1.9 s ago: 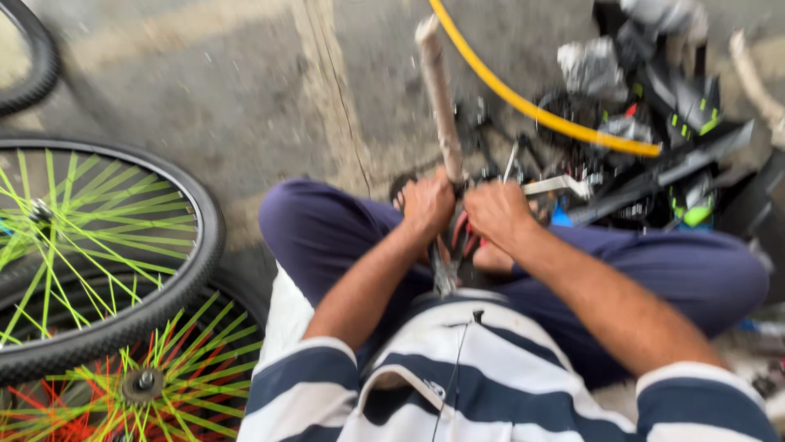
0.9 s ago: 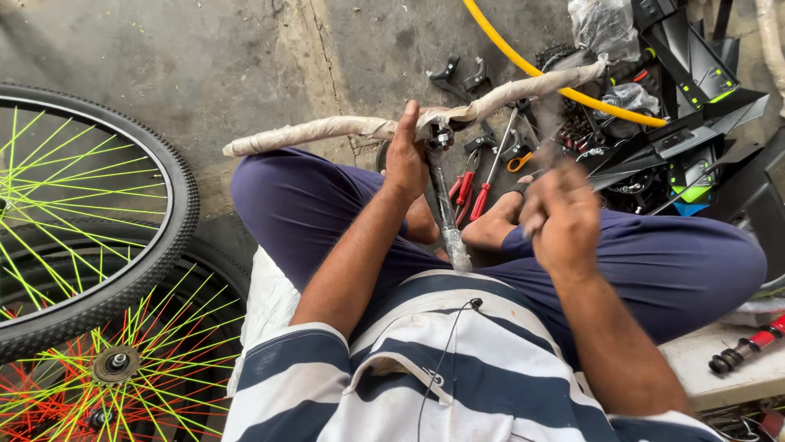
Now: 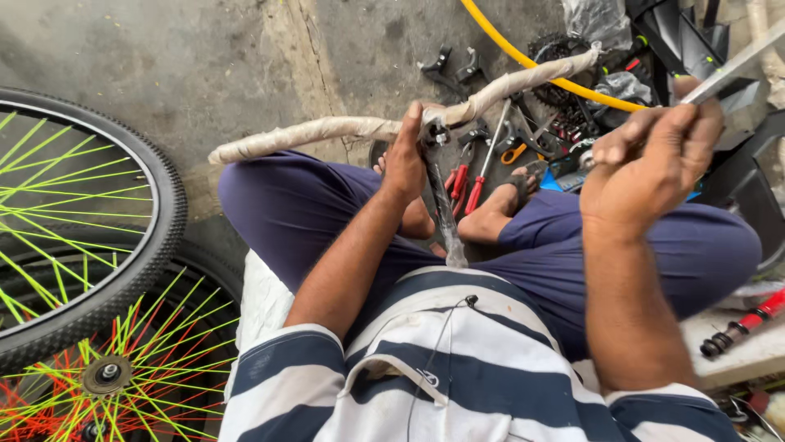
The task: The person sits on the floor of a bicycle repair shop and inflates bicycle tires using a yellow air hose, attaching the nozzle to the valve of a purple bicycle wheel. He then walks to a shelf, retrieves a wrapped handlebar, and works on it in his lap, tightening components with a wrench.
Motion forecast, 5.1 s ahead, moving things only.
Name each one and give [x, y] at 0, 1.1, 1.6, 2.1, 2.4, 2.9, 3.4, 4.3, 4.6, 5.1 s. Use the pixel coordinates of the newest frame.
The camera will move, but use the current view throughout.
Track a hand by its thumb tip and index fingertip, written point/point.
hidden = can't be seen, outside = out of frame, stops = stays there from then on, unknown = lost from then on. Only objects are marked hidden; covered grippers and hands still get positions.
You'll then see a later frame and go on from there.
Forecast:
wrapped handlebar with stem: [435, 119] [441, 134] [434, 138] [445, 143] [452, 145] [455, 132] [456, 129] stops
silver ring wrench: [699, 95] [466, 110] [456, 115] [464, 118] [476, 122] [484, 116] [493, 110] [487, 109] [489, 108] [502, 100]
left hand: [413, 110]/[441, 110] [427, 128]/[433, 143] [417, 129]/[437, 144] [444, 143]/[447, 147] [454, 154]/[444, 133] [437, 138]/[425, 106] [437, 135]/[430, 106] [432, 126]/[435, 104] stops
right hand: [613, 132]/[608, 130] [454, 131]/[481, 129] [451, 139]/[478, 136] [450, 160]/[483, 140] [467, 163]/[489, 147] [477, 157]/[502, 143] [482, 157]/[504, 139] [488, 155]/[506, 135] [488, 154]/[506, 132] [491, 154]/[501, 129]

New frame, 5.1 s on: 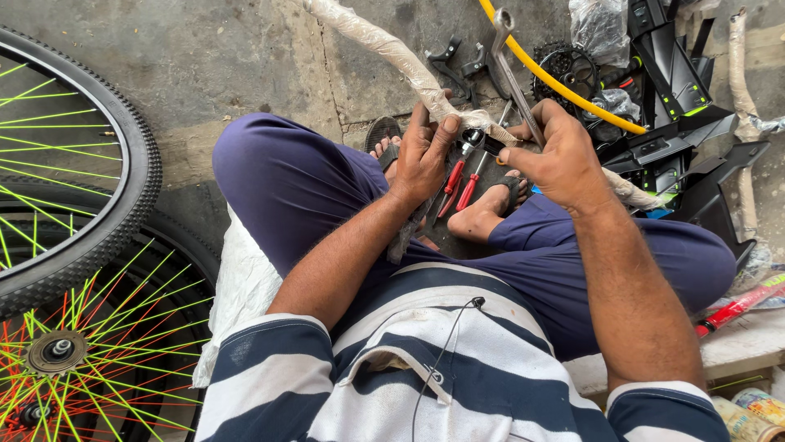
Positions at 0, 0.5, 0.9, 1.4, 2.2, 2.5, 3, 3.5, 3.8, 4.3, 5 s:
wrapped handlebar with stem: [473, 122] [467, 133] [428, 132] [429, 136] [429, 133] [428, 133] [433, 108] [450, 120] [454, 137] stops
silver ring wrench: [522, 101] [511, 106] [516, 132] [497, 163] [507, 145] [499, 159] [489, 162] [489, 103] [494, 109] [509, 118] [489, 118]
left hand: [450, 120]/[450, 93] [474, 166]/[467, 108] [438, 152]/[427, 129] [430, 154]/[422, 129] [431, 152]/[423, 127] [431, 152]/[422, 125] [391, 97]/[446, 104] [429, 120]/[452, 122] [452, 145]/[458, 140] [437, 136]/[453, 143] [436, 128]/[449, 141]
right hand: [504, 153]/[517, 130] [488, 155]/[506, 131] [510, 148]/[514, 145] [514, 173]/[496, 151] [516, 160]/[512, 142] [501, 173]/[499, 162] [498, 174]/[488, 151] [460, 138]/[487, 107] [479, 135]/[488, 117] [482, 152]/[500, 137] [463, 152]/[487, 132]

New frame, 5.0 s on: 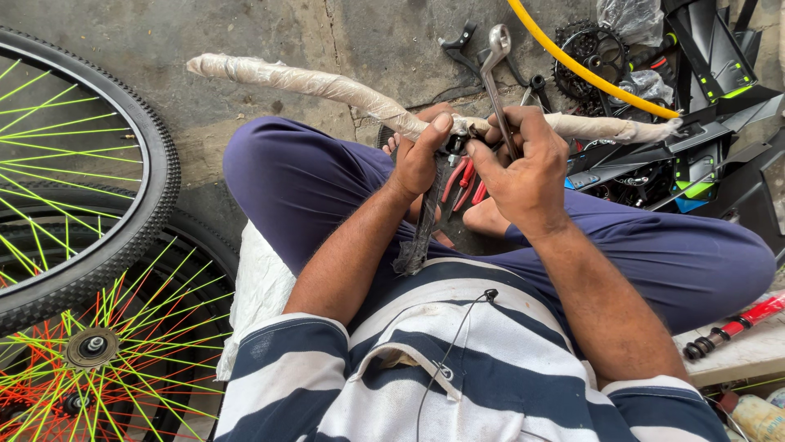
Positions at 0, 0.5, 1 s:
wrapped handlebar with stem: [460, 126] [444, 122] [440, 121]
silver ring wrench: [498, 108] [514, 144] [507, 153]
left hand: [444, 120]/[459, 131] [467, 150]/[449, 116] [447, 143]/[431, 118]
right hand: [472, 144]/[496, 123] [513, 153]/[514, 142] [499, 156]/[479, 135]

